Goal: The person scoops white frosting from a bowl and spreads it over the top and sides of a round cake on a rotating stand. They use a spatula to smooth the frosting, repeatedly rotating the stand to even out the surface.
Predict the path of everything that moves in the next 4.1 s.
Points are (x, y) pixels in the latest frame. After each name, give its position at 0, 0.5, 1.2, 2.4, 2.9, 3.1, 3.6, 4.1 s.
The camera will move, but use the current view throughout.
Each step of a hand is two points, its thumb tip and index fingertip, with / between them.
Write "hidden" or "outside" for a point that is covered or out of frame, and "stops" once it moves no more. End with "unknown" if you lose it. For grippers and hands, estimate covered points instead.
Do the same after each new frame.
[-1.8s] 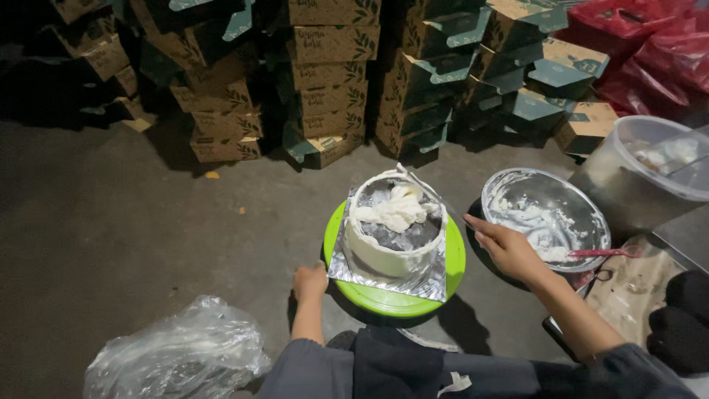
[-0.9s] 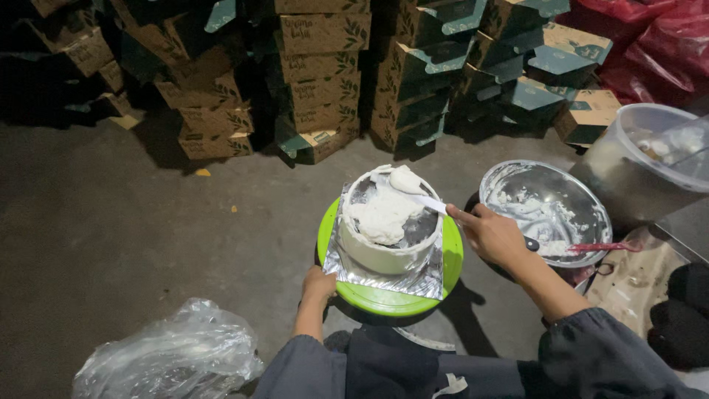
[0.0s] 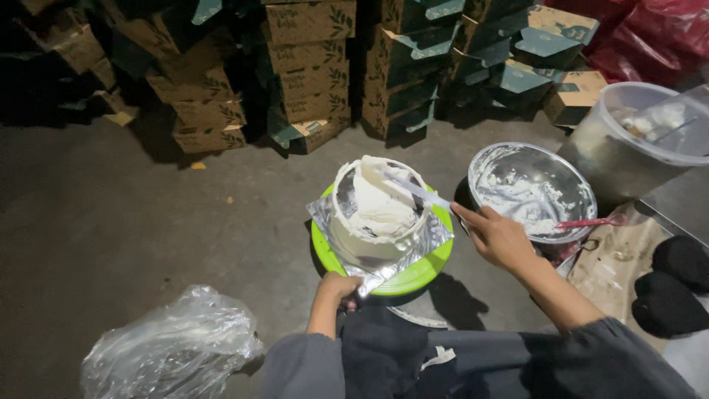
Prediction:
metal icing spatula with black handle: (443, 204) (445, 237) (443, 198) (450, 235) (439, 223) (442, 208) (452, 187) (427, 209)
round white-frosted cake on foil board: (379, 213) (377, 217) (386, 216) (392, 214) (394, 212) (394, 211) (394, 208) (389, 206)
left hand: (362, 276)/(352, 284) (349, 257)/(334, 266) (357, 264)/(359, 263) (347, 250)/(323, 258) (368, 267)/(360, 274) (377, 274)/(372, 279) (348, 255)/(326, 260) (355, 263)/(350, 271)
right hand: (468, 227)/(454, 205) (463, 265)/(457, 248) (466, 228)/(460, 208) (475, 270)/(467, 249) (461, 253)/(446, 226) (459, 239)/(451, 217) (473, 210)/(465, 194) (445, 231)/(436, 214)

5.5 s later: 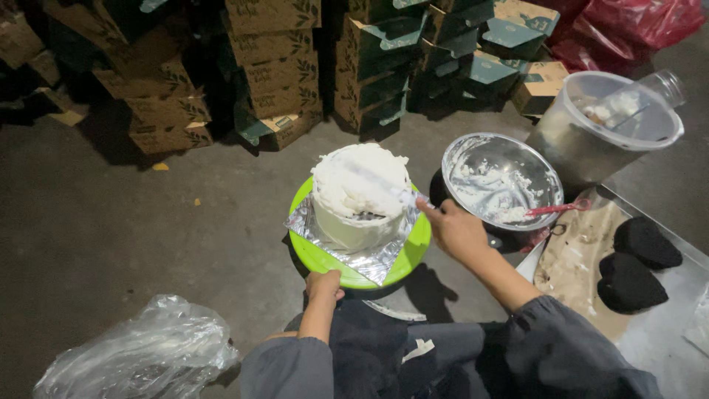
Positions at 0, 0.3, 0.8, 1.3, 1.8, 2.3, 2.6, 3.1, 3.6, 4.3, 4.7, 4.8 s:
metal icing spatula with black handle: (408, 197) (412, 194) (386, 230) (427, 190) (410, 236) (437, 203) (426, 227) (374, 256) (426, 184) (402, 223) (428, 187) (424, 189)
left hand: (338, 268)/(333, 270) (348, 272)/(337, 275) (346, 264)/(342, 273) (352, 269)/(350, 274) (339, 265)/(339, 273) (357, 273)/(356, 275) (324, 247)/(302, 257) (356, 264)/(356, 275) (332, 260)/(322, 267) (336, 263)/(325, 274) (327, 264)/(313, 268) (327, 264)/(313, 268)
right hand: (433, 227)/(418, 202) (439, 216)/(431, 199) (402, 264)/(396, 244) (445, 219)/(438, 195) (426, 269)/(421, 249) (453, 239)/(448, 213) (450, 263)/(445, 244) (396, 281)/(389, 260) (443, 210)/(438, 193) (423, 241)/(411, 226) (442, 215)/(436, 196) (439, 219)/(432, 197)

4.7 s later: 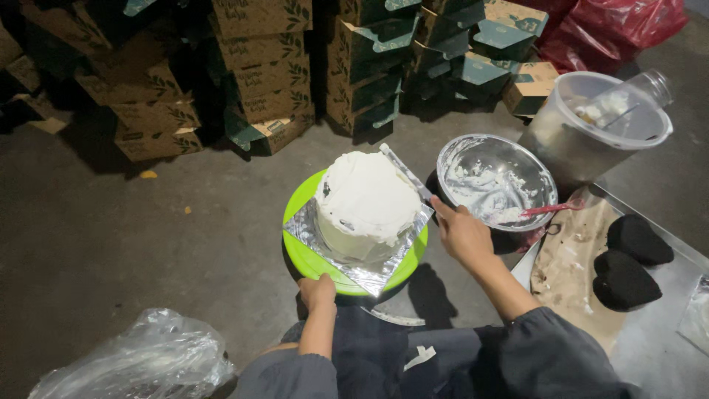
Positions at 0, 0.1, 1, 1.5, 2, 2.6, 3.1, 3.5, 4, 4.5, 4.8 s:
metal icing spatula with black handle: (424, 192) (420, 194) (414, 209) (402, 220) (427, 207) (371, 247) (417, 197) (393, 230) (361, 237) (409, 215) (375, 235)
round white-frosted cake on foil board: (366, 208) (366, 208) (365, 206) (363, 204) (359, 201) (352, 206) (352, 206) (352, 210) (352, 210) (351, 212) (353, 216)
left hand: (324, 271)/(309, 276) (324, 272)/(309, 276) (335, 278)/(336, 280) (325, 275)/(312, 278) (321, 262)/(305, 272) (363, 277)/(365, 287) (312, 262)/(299, 271) (335, 272)/(333, 279) (335, 265)/(330, 279) (330, 274)/(331, 278) (344, 277)/(345, 284)
right hand: (440, 219)/(433, 200) (437, 223)/(429, 201) (438, 232)/(426, 214) (432, 250)/(413, 222) (448, 232)/(440, 215) (396, 277)/(383, 255) (436, 227)/(429, 208) (420, 270)/(407, 245) (386, 262)/(377, 244) (425, 249)/(417, 224) (407, 261)/(394, 240)

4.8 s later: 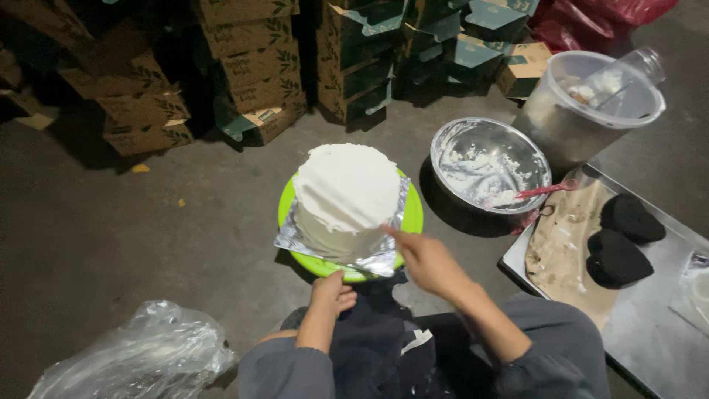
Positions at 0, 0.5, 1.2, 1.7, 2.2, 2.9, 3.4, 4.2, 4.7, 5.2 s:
metal icing spatula with black handle: (368, 221) (408, 210) (418, 185) (387, 212) (375, 214) (401, 220) (360, 227) (398, 195) (378, 211) (406, 187)
round white-frosted cake on foil board: (347, 203) (351, 202) (355, 202) (358, 202) (358, 202) (360, 195) (359, 190) (356, 190) (353, 188) (348, 190)
left hand: (339, 263)/(341, 271) (322, 259)/(321, 263) (314, 256)/(307, 260) (332, 262)/(328, 262) (329, 266)/(325, 264) (341, 264)/(339, 265) (333, 262)/(329, 265) (323, 261)/(322, 260) (331, 254)/(322, 260) (324, 245)/(321, 251)
right hand: (400, 245)/(387, 225) (432, 239)/(420, 218) (434, 208)/(426, 193) (412, 236)/(401, 218) (406, 240)/(385, 216) (425, 254)/(416, 236) (384, 251)/(374, 230) (421, 222)/(409, 203) (405, 241)/(391, 214) (427, 214)/(421, 198)

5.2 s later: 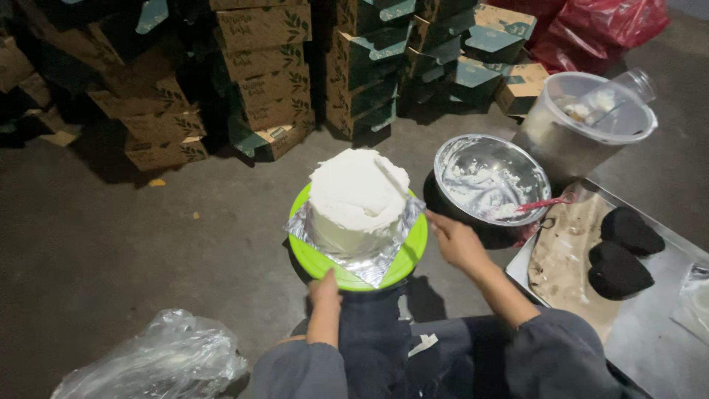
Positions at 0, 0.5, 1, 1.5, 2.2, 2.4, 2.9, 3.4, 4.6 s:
metal icing spatula with black handle: (412, 201) (364, 244) (403, 182) (374, 228) (376, 191) (375, 212) (396, 217) (412, 199) (410, 186)
left hand: (334, 257)/(331, 262) (361, 274)/(360, 277) (314, 259)/(300, 263) (318, 265)/(305, 263) (305, 254)/(292, 252) (307, 256)/(299, 251) (306, 255)/(301, 250) (327, 262)/(322, 273) (318, 268)/(317, 267)
right hand: (433, 227)/(427, 212) (385, 274)/(377, 254) (422, 203)/(416, 190) (401, 249)/(388, 235) (403, 202)/(386, 191) (407, 219)/(387, 209) (433, 225)/(409, 213) (440, 222)/(429, 206) (428, 213)/(420, 193)

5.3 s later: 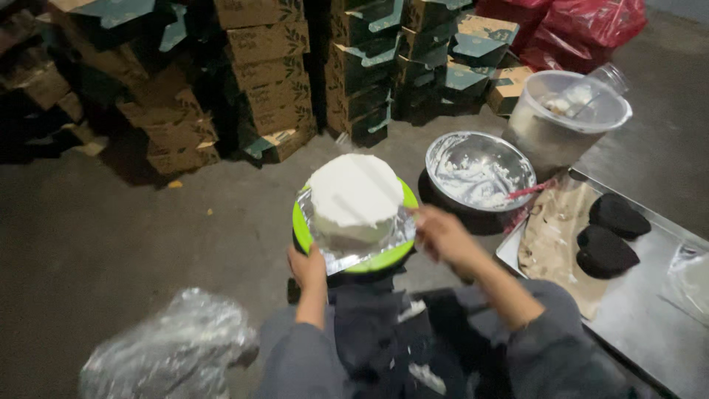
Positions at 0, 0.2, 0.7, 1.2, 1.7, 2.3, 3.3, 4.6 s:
metal icing spatula with black handle: (393, 194) (441, 182) (474, 213) (429, 194) (425, 194) (413, 175) (311, 170) (311, 179)
round white-frosted cake on foil board: (354, 202) (356, 208) (356, 208) (358, 204) (359, 200) (361, 198) (383, 204) (376, 215)
lime green rotating cake stand: (357, 222) (358, 227) (358, 227) (360, 224) (360, 220) (360, 217) (376, 218) (369, 228)
left hand: (313, 237)/(293, 236) (294, 220)/(261, 217) (305, 198)/(235, 192) (332, 237)/(309, 203) (339, 277)/(338, 248) (326, 251)/(321, 252) (340, 259)/(334, 263) (335, 266)/(331, 269)
right hand: (419, 221)/(406, 213) (460, 198)/(452, 193) (474, 218)/(454, 210) (439, 205)/(427, 194) (438, 207)/(428, 202) (428, 185)/(421, 178) (326, 148)/(328, 147) (317, 188)/(321, 181)

